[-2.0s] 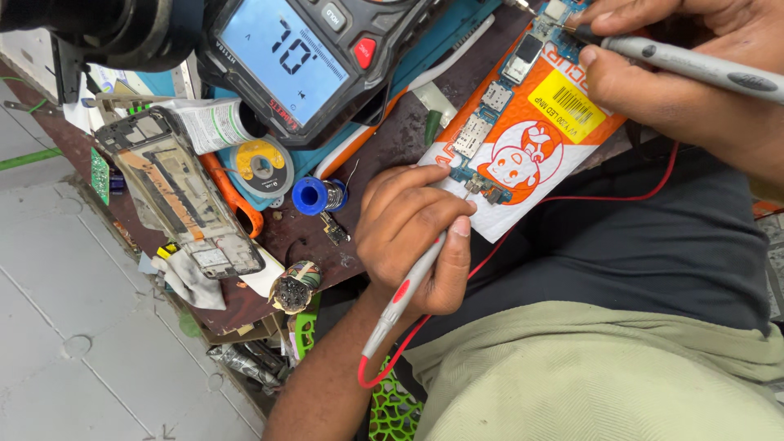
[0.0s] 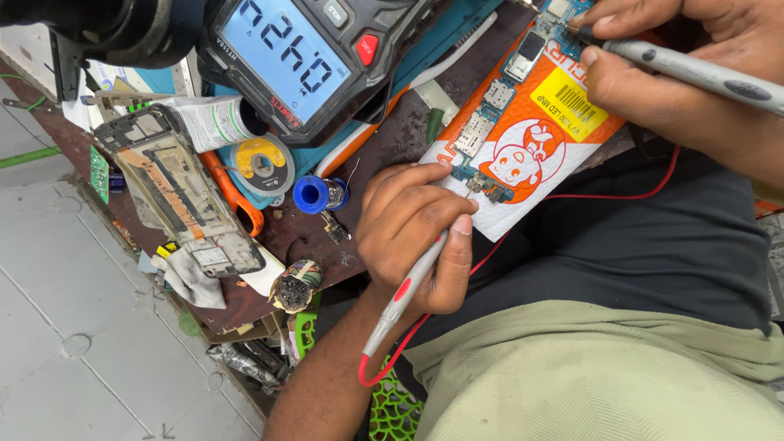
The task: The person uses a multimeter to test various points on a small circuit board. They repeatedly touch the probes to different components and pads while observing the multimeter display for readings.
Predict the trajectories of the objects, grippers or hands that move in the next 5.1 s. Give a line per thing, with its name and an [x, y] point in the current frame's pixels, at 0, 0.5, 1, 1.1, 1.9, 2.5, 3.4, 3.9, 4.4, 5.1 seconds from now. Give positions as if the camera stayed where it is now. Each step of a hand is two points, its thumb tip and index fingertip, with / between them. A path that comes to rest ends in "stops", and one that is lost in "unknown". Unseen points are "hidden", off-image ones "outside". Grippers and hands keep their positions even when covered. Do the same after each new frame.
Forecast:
grey multimeter probe with black lead: [698, 72] [698, 76] [696, 76] [697, 77] [690, 76] [688, 79] [688, 81] [690, 77] [687, 83] [696, 100]
right hand: [606, 67]/[621, 52] [606, 73]/[620, 59] [600, 67]/[617, 51] [602, 66]/[617, 52] [594, 61]/[608, 45] [595, 65]/[605, 45] [595, 68]/[606, 51] [598, 67]/[609, 49] [598, 68]/[606, 56] [593, 67]/[614, 47]

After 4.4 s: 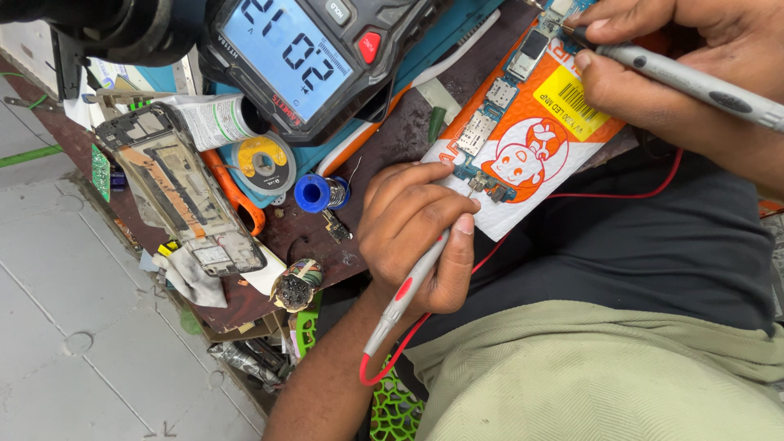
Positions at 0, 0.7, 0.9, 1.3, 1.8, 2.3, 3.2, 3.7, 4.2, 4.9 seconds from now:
grey multimeter probe with black lead: [692, 82] [701, 99] [699, 100] [693, 111] [702, 104] outside outside outside hidden [670, 88]
left hand: [465, 221]/[471, 204] [465, 225]/[471, 220] [467, 233]/[470, 228] [468, 240]/[471, 236] [465, 234]/[470, 229] [469, 236]/[473, 227] [466, 228]/[471, 219] [465, 230]/[467, 226] [463, 230]/[462, 222] [446, 228]/[445, 217]
right hand: [602, 66]/[610, 54] [597, 66]/[618, 46] [590, 73]/[617, 45] [596, 80]/[617, 50] [596, 69]/[617, 42] [706, 96]/[660, 97] outside outside unknown

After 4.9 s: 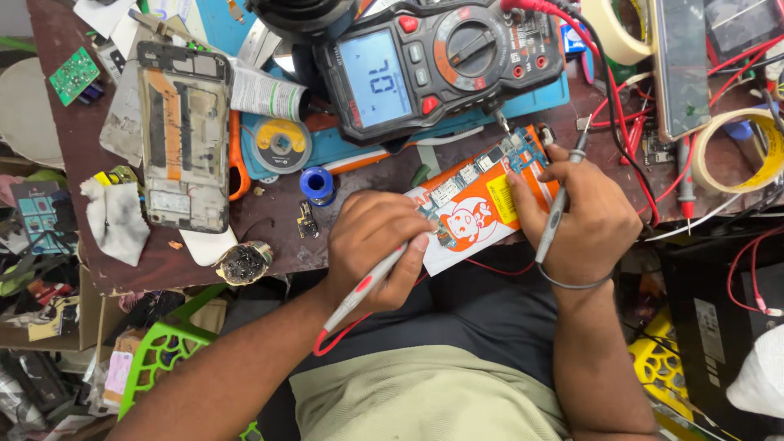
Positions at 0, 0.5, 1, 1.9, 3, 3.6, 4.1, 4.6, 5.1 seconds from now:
grey multimeter probe with red lead: [364, 285] [374, 280] [362, 271] [347, 282] [380, 272] [385, 277] stops
grey multimeter probe with black lead: [559, 202] [550, 223] [545, 240] [495, 278] [518, 262] stops
blue phone circuit board: [468, 175] [460, 188] [447, 167] [450, 210] [461, 190] stops
orange and white battery packet: [483, 206] [472, 217] [468, 215] [470, 211] [472, 187] stops
left hand: [421, 236]/[425, 227] [422, 224]/[422, 214] [403, 217]/[406, 206] [405, 230]/[411, 221] [423, 225]/[429, 213] stops
right hand: [517, 174]/[548, 178] [512, 187]/[537, 196] [499, 205]/[533, 211] [451, 249]/[488, 257] [470, 219]/[485, 211] [458, 215]/[481, 217] stops

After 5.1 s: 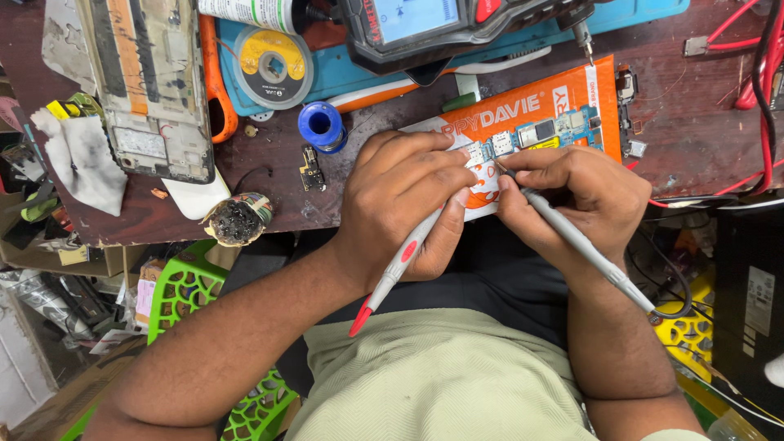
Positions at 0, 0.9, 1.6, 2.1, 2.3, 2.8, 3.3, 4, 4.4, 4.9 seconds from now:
grey multimeter probe with black lead: [581, 245] [582, 238] [581, 238] [580, 240] [578, 242] [574, 243] [562, 248] stops

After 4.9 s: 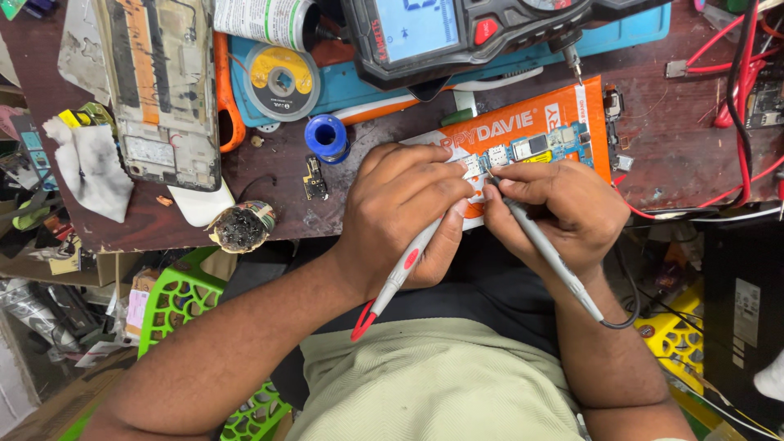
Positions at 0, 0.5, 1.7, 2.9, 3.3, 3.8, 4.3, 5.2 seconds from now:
grey multimeter probe with red lead: [410, 262] [409, 262] [426, 295] [385, 280] [404, 266] [403, 268] [399, 262] [389, 256]
grey multimeter probe with black lead: [552, 257] [555, 260] [578, 298] [612, 306] [608, 307] [611, 306] [577, 272] [751, 241]
left hand: [456, 211]/[466, 188] [454, 212]/[465, 189] [480, 235]/[477, 224] [437, 215]/[437, 198] [446, 206]/[446, 189] [447, 211]/[445, 200] [442, 209]/[443, 200] [438, 203]/[440, 196]
right hand: [487, 188]/[511, 190] [489, 188]/[513, 191] [481, 275]/[513, 267] [538, 247]/[561, 250] [532, 246]/[555, 249] [533, 245]/[556, 249] [515, 194]/[535, 195] [706, 161]/[736, 148]

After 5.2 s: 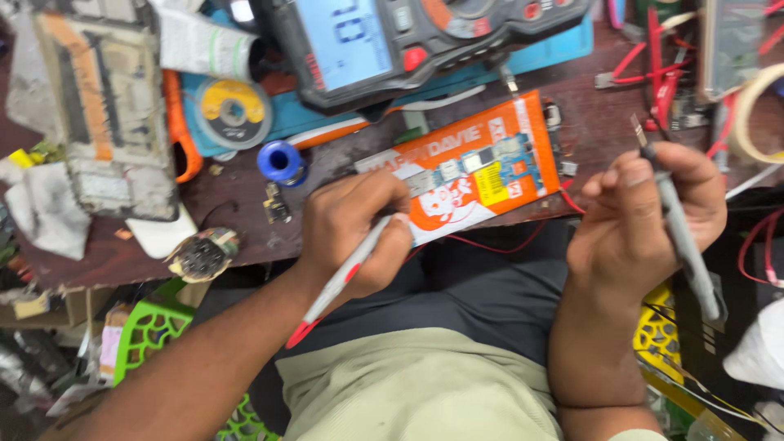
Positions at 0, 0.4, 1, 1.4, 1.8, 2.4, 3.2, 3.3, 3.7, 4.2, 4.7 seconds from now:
grey multimeter probe with black lead: [680, 233] [654, 210] [635, 218] [671, 227] [673, 225] [658, 226] [655, 215] [648, 212] [622, 204] [601, 232] [598, 231]
right hand: [633, 162]/[659, 149] [609, 160]/[624, 148] [561, 182]/[578, 168] [580, 189]/[599, 185] [581, 187]/[601, 182] [572, 177]/[593, 178] [579, 166]/[608, 159] [564, 168]/[596, 153] [552, 166]/[572, 133] [545, 186]/[567, 178] [542, 186]/[565, 179]

